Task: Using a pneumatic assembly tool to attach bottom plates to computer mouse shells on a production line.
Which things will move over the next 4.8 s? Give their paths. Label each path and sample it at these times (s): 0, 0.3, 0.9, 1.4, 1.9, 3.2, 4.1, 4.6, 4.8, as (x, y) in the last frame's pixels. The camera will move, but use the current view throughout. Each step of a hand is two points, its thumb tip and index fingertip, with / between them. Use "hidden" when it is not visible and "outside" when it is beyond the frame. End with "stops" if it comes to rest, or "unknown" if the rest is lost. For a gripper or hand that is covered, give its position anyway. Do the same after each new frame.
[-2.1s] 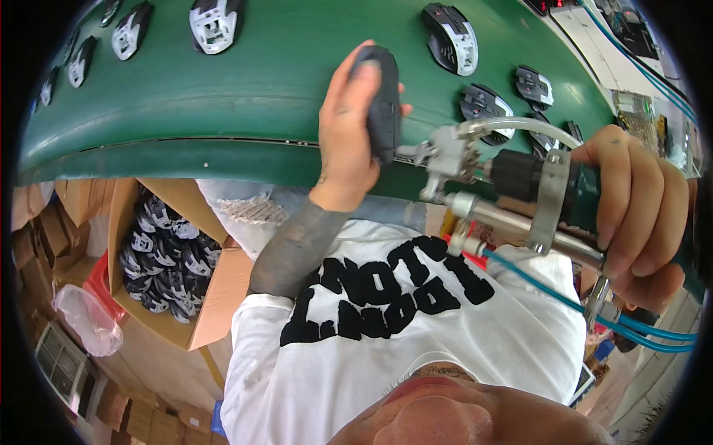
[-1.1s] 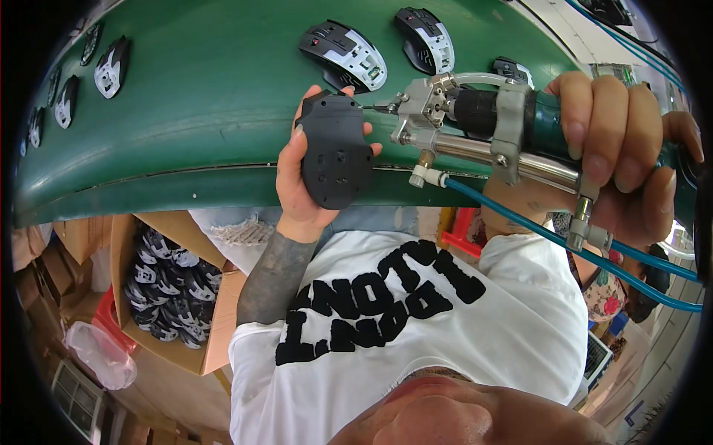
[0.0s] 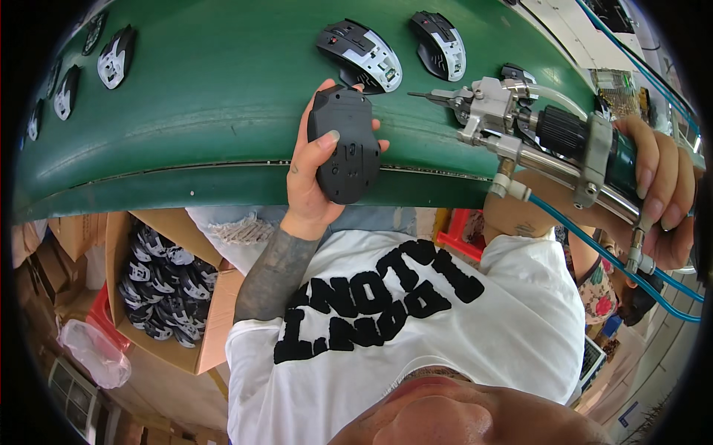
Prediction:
pneumatic screwdriver: (594, 147) (547, 137) (509, 125) (494, 220) (493, 217) (548, 210) (595, 211) (506, 204) (521, 195)
black and silver mouse: (344, 145) (354, 150) (349, 154) (340, 139) (338, 140) (332, 139) stops
left hand: (327, 136)/(332, 83) (342, 144)/(345, 88) (331, 141)/(338, 90) (320, 127)/(327, 81) (320, 127)/(323, 80) (281, 115)/(314, 79) (281, 115)/(318, 79) (280, 116)/(317, 79) (276, 120)/(311, 83)
right hand: (673, 249)/(666, 226) (673, 253)/(682, 225) (652, 242)/(692, 187) (617, 344)/(660, 307) (627, 343)/(680, 305) (651, 315)/(665, 288) unknown

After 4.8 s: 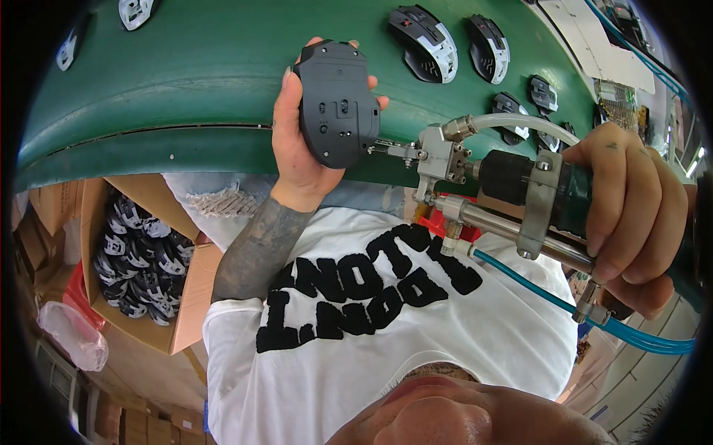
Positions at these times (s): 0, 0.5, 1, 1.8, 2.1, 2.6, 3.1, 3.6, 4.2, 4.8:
pneumatic screwdriver: (541, 189) (595, 182) (597, 190) (551, 181) (532, 182) (521, 160) (584, 164) (594, 132) (556, 97) (580, 127)
black and silver mouse: (336, 105) (302, 47) (303, 62) (336, 93) (335, 92) (337, 89) (406, 9) stops
black and silver mouse: (136, 10) (136, 10) (136, 10) (136, 10) (136, 10) (136, 10) outside (346, 105) (353, 105) (369, 108)
left hand: (279, 75)/(323, 41) (328, 83)/(330, 28) (392, 147)/(392, 133) (283, 58)/(321, 25) (282, 59)/(316, 25) (284, 51)/(312, 20) outside (296, 83)/(330, 35) (324, 79)/(348, 39) (349, 80)/(367, 45)
right hand: (634, 305)/(632, 275) (620, 360)/(627, 333) (636, 327)/(645, 293) (659, 301)/(668, 283) (647, 301)/(660, 278) (629, 295)/(663, 248) unknown

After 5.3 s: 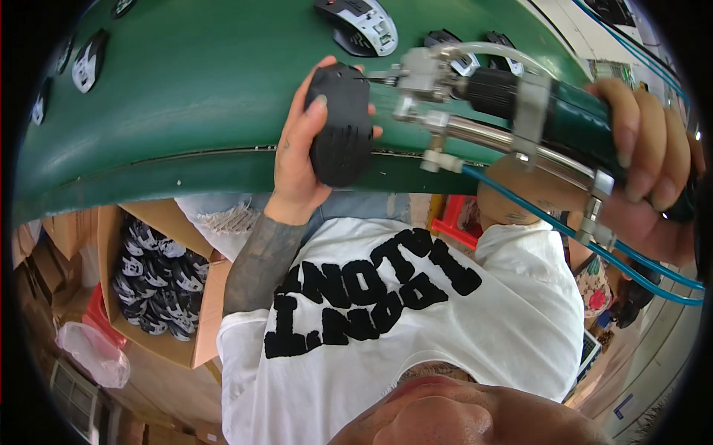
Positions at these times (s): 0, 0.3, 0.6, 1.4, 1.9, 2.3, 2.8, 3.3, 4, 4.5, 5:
pneumatic screwdriver: (531, 105) (583, 175) (599, 191) (525, 182) (556, 177) (571, 190) (561, 177) (500, 175) (542, 143) (536, 148) (517, 148)
black and silver mouse: (340, 125) (312, 118) (312, 118) (319, 121) (274, 92) (274, 92) (286, 94) (319, 107) (315, 89) (343, 100) (349, 100)
left hand: (315, 97)/(331, 58) (282, 97)/(297, 58) (291, 100)/(298, 57) (312, 103)/(306, 58) (360, 162)/(369, 128) (374, 172)/(366, 134) (273, 72)/(263, 37) (287, 81)/(295, 49) (296, 66)/(298, 38) (336, 81)/(332, 49) (344, 88)/(335, 47)

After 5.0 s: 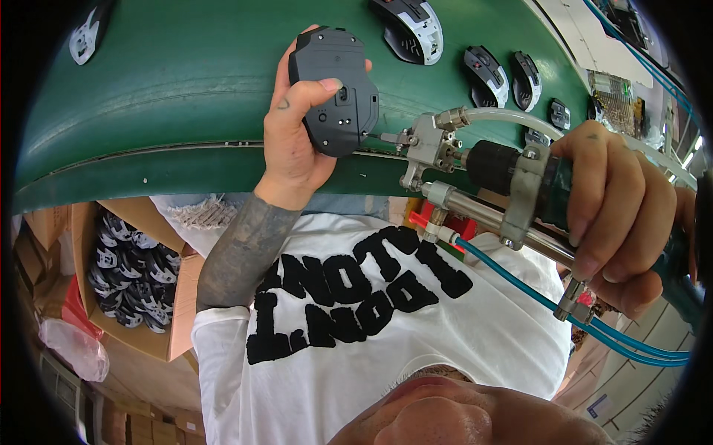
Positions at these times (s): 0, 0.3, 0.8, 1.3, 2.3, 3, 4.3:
pneumatic screwdriver: (526, 180) (513, 172) (578, 180) (581, 158) (604, 194) (615, 152) (639, 161)
black and silver mouse: (334, 91) (334, 87) (371, 34) stops
left hand: (330, 81)/(324, 31) (332, 73)/(322, 28) (100, 156)/(81, 154) (156, 230)/(147, 236) outside unknown
right hand: (634, 318)/(686, 291) (629, 317)/(682, 298) (650, 261)/(673, 195) (655, 256)/(672, 135) (648, 272)/(663, 162) (634, 263)/(671, 154) unknown

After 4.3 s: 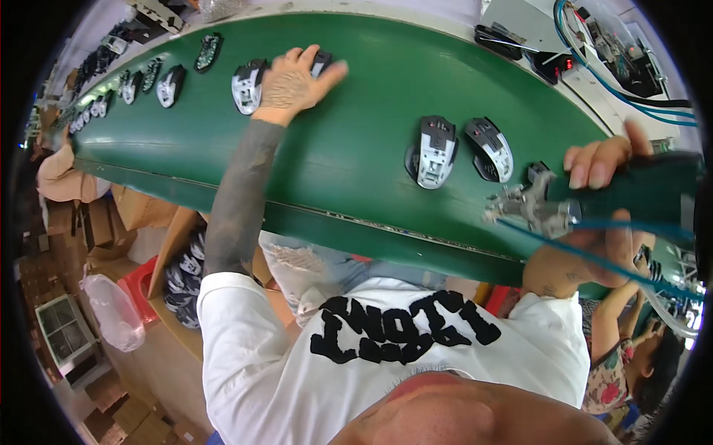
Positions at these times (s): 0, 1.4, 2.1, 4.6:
pneumatic screwdriver: (574, 208) (493, 196) (511, 202) hidden
black and silver mouse: (313, 69) (382, 208) (400, 210) (378, 199)
left hand: (331, 58)/(306, 41) (361, 181)/(388, 153) (381, 183)/(403, 155) (359, 181)/(371, 145)
right hand: (622, 225)/(626, 116) (633, 316)/(641, 278) (631, 286)/(625, 258) unknown

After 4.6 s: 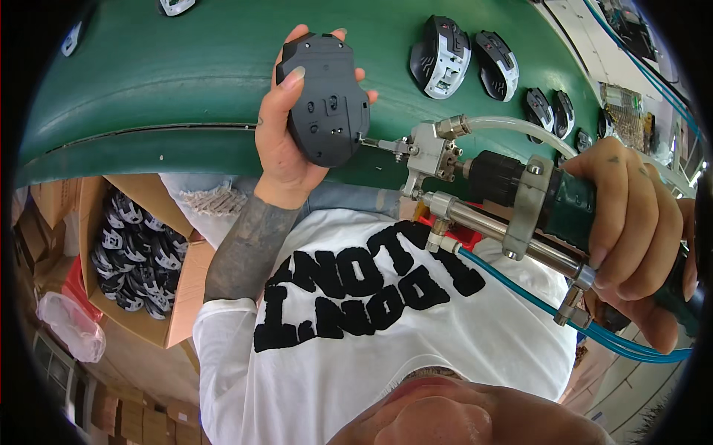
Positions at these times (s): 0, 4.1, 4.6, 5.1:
pneumatic screwdriver: hidden hidden (589, 181) (593, 159)
black and silver mouse: (323, 100) (413, 70) (443, 62) (443, 62)
black and silver mouse: (176, 4) (176, 4) outside (355, 126)
left hand: (293, 76)/(309, 28) (407, 19)/(401, 7) outside (323, 99)/(354, 56)

